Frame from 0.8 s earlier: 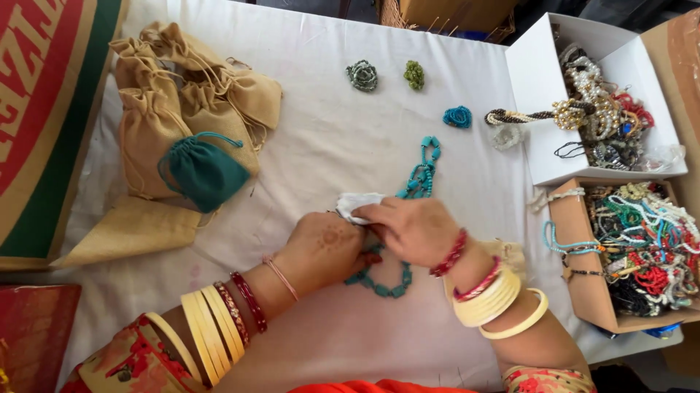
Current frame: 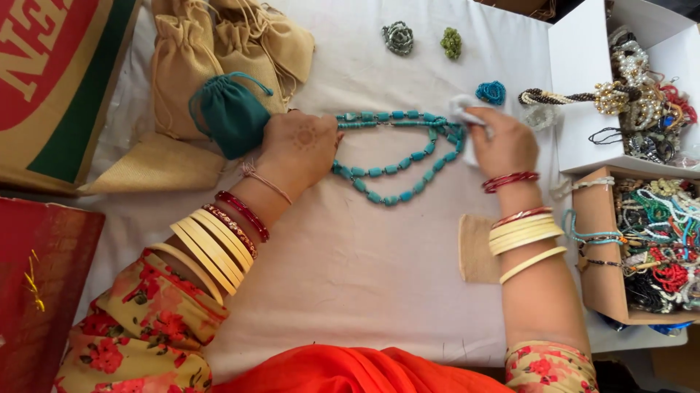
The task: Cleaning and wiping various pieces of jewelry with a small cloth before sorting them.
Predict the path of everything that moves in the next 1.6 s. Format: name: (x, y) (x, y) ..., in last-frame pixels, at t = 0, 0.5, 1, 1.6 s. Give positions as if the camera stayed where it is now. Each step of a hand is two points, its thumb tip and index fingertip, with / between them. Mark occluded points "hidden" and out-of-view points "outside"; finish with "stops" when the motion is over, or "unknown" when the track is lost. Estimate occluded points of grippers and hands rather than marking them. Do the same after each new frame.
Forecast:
turquoise bead necklace: (396, 155) (375, 147) (398, 131) (396, 131)
small white cloth: (465, 118) (421, 117) (387, 141) (402, 127)
left hand: (340, 135)/(326, 139) (383, 207)/(366, 193) (384, 211)/(363, 195) (380, 211)/(360, 193)
right hand: (474, 124)/(466, 108) (440, 135)/(425, 118) (407, 160)/(388, 142) (414, 149)/(402, 128)

